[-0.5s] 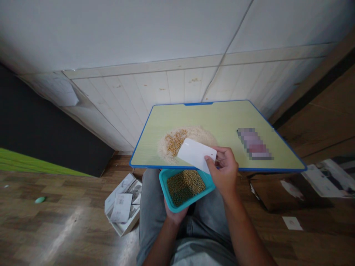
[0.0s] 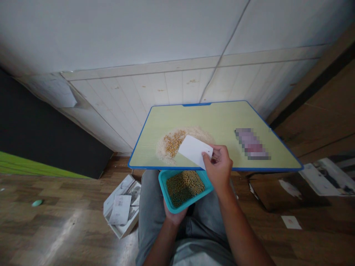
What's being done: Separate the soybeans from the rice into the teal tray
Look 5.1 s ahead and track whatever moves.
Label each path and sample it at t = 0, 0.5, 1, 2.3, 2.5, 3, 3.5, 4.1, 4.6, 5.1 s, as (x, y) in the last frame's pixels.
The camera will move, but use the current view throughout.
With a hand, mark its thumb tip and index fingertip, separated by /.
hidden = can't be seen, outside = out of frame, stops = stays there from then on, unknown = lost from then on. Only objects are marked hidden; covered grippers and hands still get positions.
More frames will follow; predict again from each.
white plastic scraper card: (195, 151) (203, 144) (205, 143) (196, 120) (192, 120) (191, 125) (173, 122) (185, 126) (167, 127) (182, 132)
right hand: (203, 152)/(208, 148) (209, 146)/(215, 144) (211, 144)/(219, 142) (203, 119)/(201, 111) (199, 120)/(196, 113) (198, 122)/(196, 115) (180, 119)/(176, 114) (191, 122)/(187, 117) (172, 123)/(167, 123) (187, 126)/(185, 127)

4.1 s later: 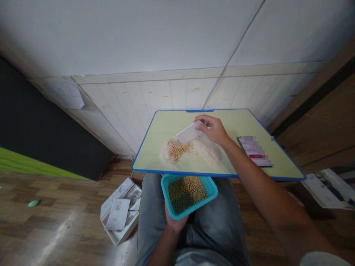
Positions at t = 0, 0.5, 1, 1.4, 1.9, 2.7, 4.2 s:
white plastic scraper card: (189, 132) (172, 132) (186, 137) (184, 135) (192, 146) (202, 141) (206, 150)
right hand: (195, 127)/(192, 123) (177, 128)/(172, 128) (191, 132)/(189, 133) (190, 131)/(188, 132) (198, 140)/(195, 142) (212, 144)/(208, 139) (213, 153)/(214, 150)

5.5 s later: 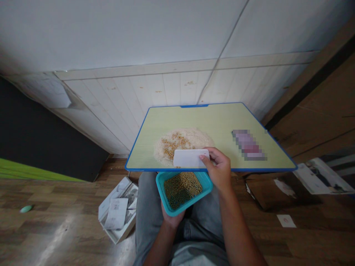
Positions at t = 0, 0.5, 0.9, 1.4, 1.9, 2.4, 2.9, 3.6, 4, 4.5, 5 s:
white plastic scraper card: (191, 158) (204, 149) (201, 150) (199, 155) (197, 158) (194, 157) (195, 157) (205, 149) (204, 146) (200, 147) (196, 150)
right hand: (199, 155)/(200, 153) (213, 150)/(214, 148) (210, 151)/(211, 148) (207, 152)/(209, 151) (205, 154)/(206, 152) (202, 153)/(202, 152) (204, 154)/(204, 153) (213, 150)/(215, 151) (212, 150)/(213, 150) (209, 150)/(207, 149) (205, 151)/(203, 151)

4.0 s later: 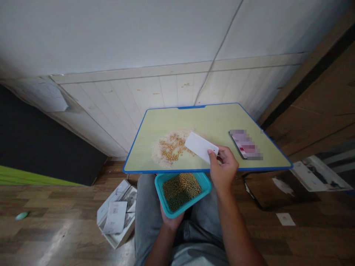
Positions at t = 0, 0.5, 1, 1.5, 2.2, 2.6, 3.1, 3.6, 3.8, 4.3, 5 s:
white plastic scraper card: (201, 147) (197, 148) (194, 151) (198, 155) (197, 158) (194, 155) (193, 159) (191, 157) (189, 160) (198, 152) (194, 155)
right hand: (209, 150)/(210, 150) (206, 151)/(204, 150) (203, 152)/(201, 151) (206, 153)/(206, 153) (206, 154)/(207, 154) (202, 153)/(204, 153) (201, 155)/(202, 154) (199, 155)/(200, 154) (197, 156)/(198, 155) (206, 151)/(207, 151) (203, 153)/(203, 152)

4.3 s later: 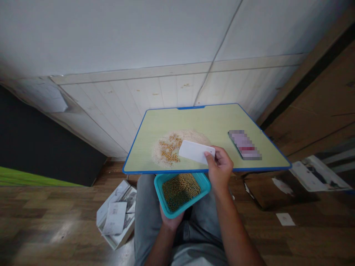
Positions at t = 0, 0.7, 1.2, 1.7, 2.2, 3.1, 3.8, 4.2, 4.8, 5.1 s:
white plastic scraper card: (197, 152) (194, 155) (193, 156) (192, 158) (192, 156) (190, 158) (188, 161) (199, 151) (205, 149) (205, 149)
right hand: (205, 152)/(206, 151) (202, 153)/(202, 152) (201, 154)/(202, 153) (201, 154)/(202, 154) (201, 154)/(202, 153) (198, 155)/(199, 155) (196, 157)/(196, 156) (207, 152)/(210, 153) (211, 152)/(215, 154) (212, 151)/(216, 154)

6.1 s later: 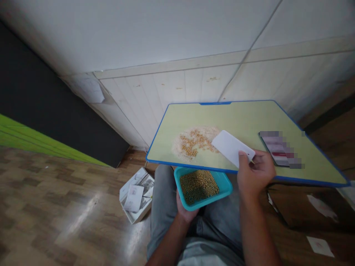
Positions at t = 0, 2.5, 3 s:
right hand: (240, 151)/(246, 154) (238, 153)/(253, 156) (238, 154)/(247, 153)

